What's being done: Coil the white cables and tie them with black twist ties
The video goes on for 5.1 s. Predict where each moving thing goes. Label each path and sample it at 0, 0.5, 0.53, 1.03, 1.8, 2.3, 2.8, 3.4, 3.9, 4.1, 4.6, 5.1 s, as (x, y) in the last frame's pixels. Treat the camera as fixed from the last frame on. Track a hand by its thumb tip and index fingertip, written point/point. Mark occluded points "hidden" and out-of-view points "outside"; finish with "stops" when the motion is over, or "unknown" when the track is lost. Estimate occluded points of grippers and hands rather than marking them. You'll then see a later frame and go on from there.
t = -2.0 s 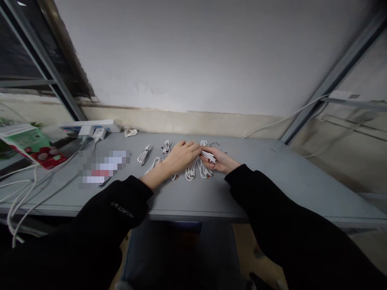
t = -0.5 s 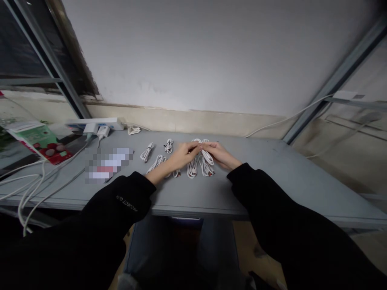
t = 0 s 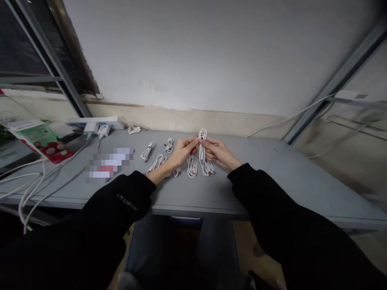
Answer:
coiled white cable: (202, 143) (200, 142) (200, 142) (197, 146) (201, 139) (193, 135) (187, 139) (181, 143) hidden hidden hidden hidden
left hand: (203, 137)/(195, 151) (197, 139)/(196, 145) (197, 139)/(196, 144) (195, 143)/(189, 146) (193, 132)/(193, 141) (173, 140)/(169, 136) (166, 147)/(165, 144) (182, 146)/(183, 142) (187, 152)/(190, 150) (188, 150)/(191, 147) (189, 149)/(194, 143) (191, 149)/(196, 140)
right hand: (201, 142)/(196, 141) (203, 140)/(195, 142) (204, 139)/(194, 142) (195, 151)/(191, 142) (198, 143)/(198, 142) (193, 136)/(194, 138) unknown

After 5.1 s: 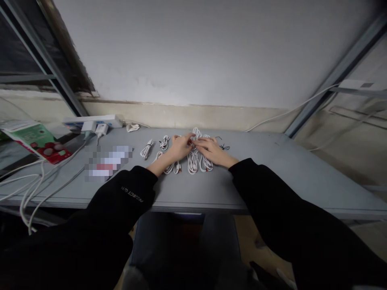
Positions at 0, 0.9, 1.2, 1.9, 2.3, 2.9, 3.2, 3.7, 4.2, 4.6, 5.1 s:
coiled white cable: (195, 137) (196, 132) (190, 132) (186, 135) (205, 153) (205, 152) (206, 146) (187, 132) stops
left hand: (191, 146)/(196, 136) (192, 141)/(195, 137) (198, 133)/(198, 136) (200, 131)/(195, 142) (201, 155)/(203, 156) (199, 157)/(195, 160) (206, 152)/(203, 151) (190, 133)/(189, 143) (193, 133)/(192, 143) stops
right hand: (196, 146)/(188, 143) (196, 148)/(186, 142) (194, 154)/(184, 150) (195, 155)/(191, 148) (197, 153)/(197, 148) (196, 152)/(199, 154) (204, 138)/(204, 145) (210, 143)/(216, 145) (210, 148)/(211, 153) (211, 148)/(212, 149) (212, 143)/(213, 146)

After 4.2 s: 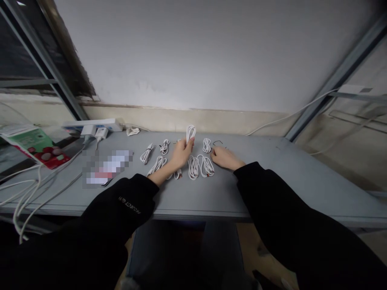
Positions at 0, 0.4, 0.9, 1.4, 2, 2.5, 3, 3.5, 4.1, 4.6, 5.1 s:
coiled white cable: (190, 135) (191, 136) (191, 136) (198, 142) (201, 140) (200, 138) (200, 139) (198, 142) (197, 146) (201, 140) (199, 147)
black twist tie: (214, 152) (214, 150) (215, 147) (208, 139) (200, 143) (195, 138) (195, 138) (196, 143) (197, 147) stops
left hand: (193, 138)/(192, 148) (194, 138)/(194, 147) (194, 138)/(194, 146) (201, 145)/(199, 152) (203, 142)/(202, 152) (200, 134)/(194, 151) (201, 134)/(195, 153) (199, 132)/(195, 153) (199, 132)/(194, 153) (201, 141)/(199, 152) (203, 150)/(203, 142)
right hand: (210, 153)/(212, 157) (211, 153)/(213, 153) (213, 147)/(214, 150) (211, 142)/(207, 144) (203, 147)/(200, 148) (199, 149)/(199, 148) (200, 148)/(203, 147) (201, 147)/(200, 149) (200, 150)/(199, 152) (199, 147)/(200, 148) (202, 138)/(200, 151)

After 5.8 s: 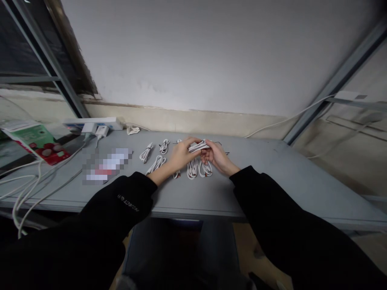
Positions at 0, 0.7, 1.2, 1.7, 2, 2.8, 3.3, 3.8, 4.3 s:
coiled white cable: (198, 147) (196, 148) (196, 148) (196, 148) (197, 149) (199, 142) (195, 138) (191, 147) (190, 146)
black twist tie: (199, 147) (201, 148) (201, 148) (201, 149) (201, 148) (199, 142) (196, 136) hidden hidden
left hand: (200, 150)/(202, 143) (205, 151)/(200, 146) (205, 151)/(198, 150) (204, 150)/(199, 151) (203, 149)/(199, 151) (197, 149)/(198, 138) (193, 143)/(184, 131) (189, 149)/(186, 138) (187, 148)/(190, 148)
right hand: (203, 138)/(202, 149) (201, 142)/(203, 148) (200, 144)/(205, 150) (200, 144)/(206, 151) (200, 144)/(205, 150) (199, 145)/(200, 150) (199, 139)/(197, 143) (193, 147)/(190, 150) (189, 151)/(189, 153)

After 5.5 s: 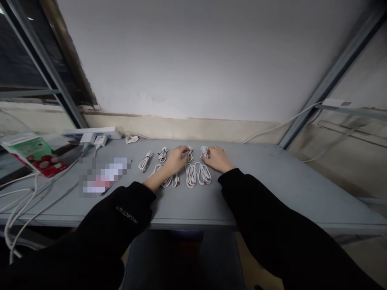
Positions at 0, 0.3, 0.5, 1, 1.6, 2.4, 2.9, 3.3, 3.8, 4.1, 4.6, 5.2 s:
coiled white cable: (204, 152) (203, 152) (204, 151) (210, 141) (183, 148) (177, 150) (170, 147) (188, 154) (191, 152) (193, 148) (191, 150) (194, 154)
black twist tie: (216, 150) (216, 150) (216, 150) (216, 150) (216, 150) (216, 150) (194, 144) (198, 137) (188, 146) (189, 142) (187, 145) (192, 150)
left hand: (187, 155)/(192, 153) (186, 154)/(191, 152) (186, 154)/(191, 152) (188, 149)/(190, 150) (191, 141)/(195, 146) (182, 141)/(182, 144) (178, 137)/(179, 142) (196, 154)/(191, 163) (197, 156)/(198, 154) (197, 150)/(197, 157) (191, 140)/(188, 155) (195, 141)/(192, 155)
right hand: (203, 156)/(206, 154) (203, 156)/(208, 160) (205, 155)/(208, 160) (213, 143)/(212, 148) (189, 157)/(189, 158) (190, 156)/(187, 154) (200, 145)/(198, 145) (202, 149)/(198, 141) (193, 151)/(192, 152) (195, 148)/(196, 149) (191, 150)/(194, 152) (194, 155)/(194, 156)

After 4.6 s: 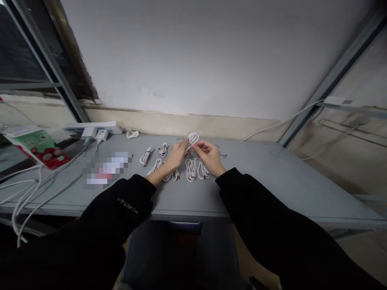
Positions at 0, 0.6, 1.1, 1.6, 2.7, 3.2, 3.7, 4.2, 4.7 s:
coiled white cable: (191, 143) (192, 146) (201, 152) (200, 154) (201, 146) (203, 144) (197, 149) (192, 146) (198, 143)
black twist tie: (187, 140) (192, 146) (199, 151) (197, 147) hidden hidden (196, 145) (193, 141) (198, 143)
left hand: (192, 135)/(188, 150) (196, 137)/(192, 150) (203, 154)/(198, 160) (203, 155)/(198, 162) (196, 147)/(197, 146) (195, 149)/(198, 150) (195, 145)/(196, 147) (192, 142)/(192, 144) (199, 144)/(193, 149)
right hand: (191, 145)/(194, 147) (194, 150)/(194, 152) (196, 149)/(196, 146) (196, 145)/(194, 144) (194, 142)/(194, 145) (193, 141)/(197, 145) (198, 139)/(198, 137) (196, 147)/(192, 139) (199, 140)/(198, 130)

